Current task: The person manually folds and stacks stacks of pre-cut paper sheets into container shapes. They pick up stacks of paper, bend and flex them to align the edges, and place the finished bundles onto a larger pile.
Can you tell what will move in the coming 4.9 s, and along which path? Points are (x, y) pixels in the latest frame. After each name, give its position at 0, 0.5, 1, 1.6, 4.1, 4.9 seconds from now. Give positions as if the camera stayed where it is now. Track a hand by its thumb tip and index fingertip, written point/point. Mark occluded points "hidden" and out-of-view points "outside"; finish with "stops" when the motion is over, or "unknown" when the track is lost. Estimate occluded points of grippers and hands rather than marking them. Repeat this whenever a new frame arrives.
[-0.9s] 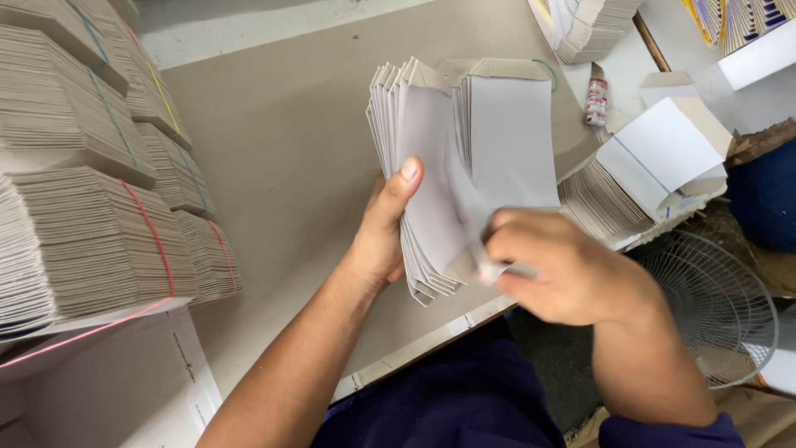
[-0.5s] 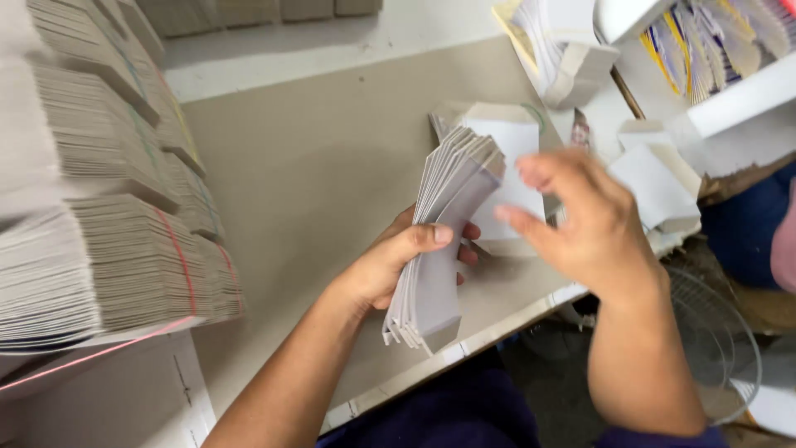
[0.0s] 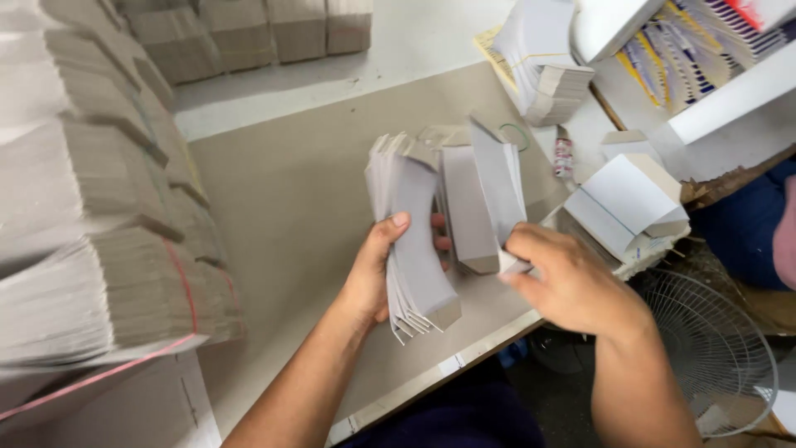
fanned stack of curved paper sheets: (409, 236) (430, 267) (417, 244) (419, 249) (392, 212) (379, 204)
white die-cut paper sheet: (496, 189) (498, 166) hidden hidden hidden hidden
white die-cut paper sheet: hidden hidden (493, 200) (501, 221) hidden hidden
white die-cut paper sheet: hidden hidden hidden hidden (401, 209) (404, 185)
left hand: (405, 220)/(441, 222) (435, 259)/(466, 242) (412, 225)/(443, 225) (424, 246)/(449, 221) (364, 188)/(397, 187) (369, 183)/(412, 179)
right hand: (503, 281)/(505, 265) (485, 215)/(506, 195) (501, 282)/(499, 259) (470, 170)/(480, 136) unknown

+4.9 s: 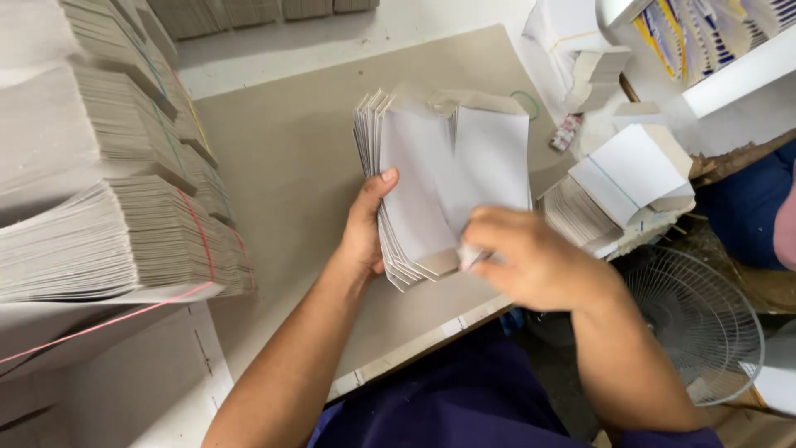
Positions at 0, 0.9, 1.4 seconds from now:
fanned stack of curved paper sheets: (400, 193) (406, 204) (430, 244)
white die-cut paper sheet: hidden (495, 175) (509, 145)
left hand: (393, 171)/(436, 167) (385, 179)/(443, 188) (431, 255)/(473, 223)
right hand: (471, 264)/(476, 249) (502, 263)/(504, 244) (502, 196)/(526, 179)

